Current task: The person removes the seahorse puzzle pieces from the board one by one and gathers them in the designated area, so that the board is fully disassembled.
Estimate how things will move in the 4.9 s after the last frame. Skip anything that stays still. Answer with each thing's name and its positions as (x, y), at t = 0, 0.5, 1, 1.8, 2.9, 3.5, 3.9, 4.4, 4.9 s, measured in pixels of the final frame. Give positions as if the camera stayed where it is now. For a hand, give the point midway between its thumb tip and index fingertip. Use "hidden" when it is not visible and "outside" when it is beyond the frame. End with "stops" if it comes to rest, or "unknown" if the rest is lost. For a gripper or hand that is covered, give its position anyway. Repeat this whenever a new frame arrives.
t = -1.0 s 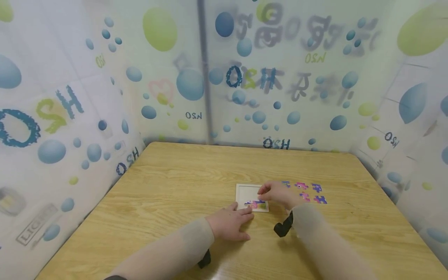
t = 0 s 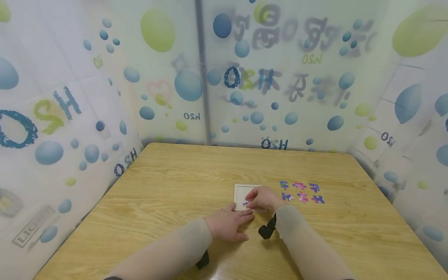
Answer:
pink and blue puzzle piece: (248, 205) (247, 204) (247, 204) (248, 204) (247, 204) (247, 203) (249, 201) (258, 195) (279, 197)
left hand: (248, 227) (248, 228) (248, 228) (249, 228) (259, 229) stops
right hand: (243, 204) (243, 205) (243, 204) (245, 203) (245, 203) (245, 202) (245, 200) (254, 194) (274, 195)

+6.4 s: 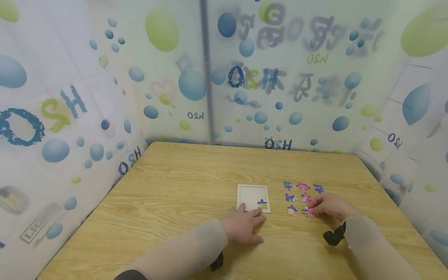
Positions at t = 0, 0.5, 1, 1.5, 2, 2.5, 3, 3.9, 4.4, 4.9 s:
right hand: (306, 211) (306, 210) (286, 199) (260, 199) stops

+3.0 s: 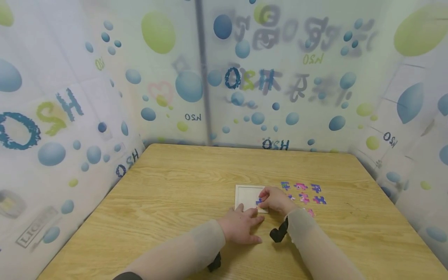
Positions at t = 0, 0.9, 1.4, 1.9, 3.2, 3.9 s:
blue and green puzzle piece: (260, 204) (260, 203) (260, 203) (260, 204) (291, 201) hidden
right hand: (256, 203) (256, 202) (256, 202) (256, 202) (288, 198) unknown

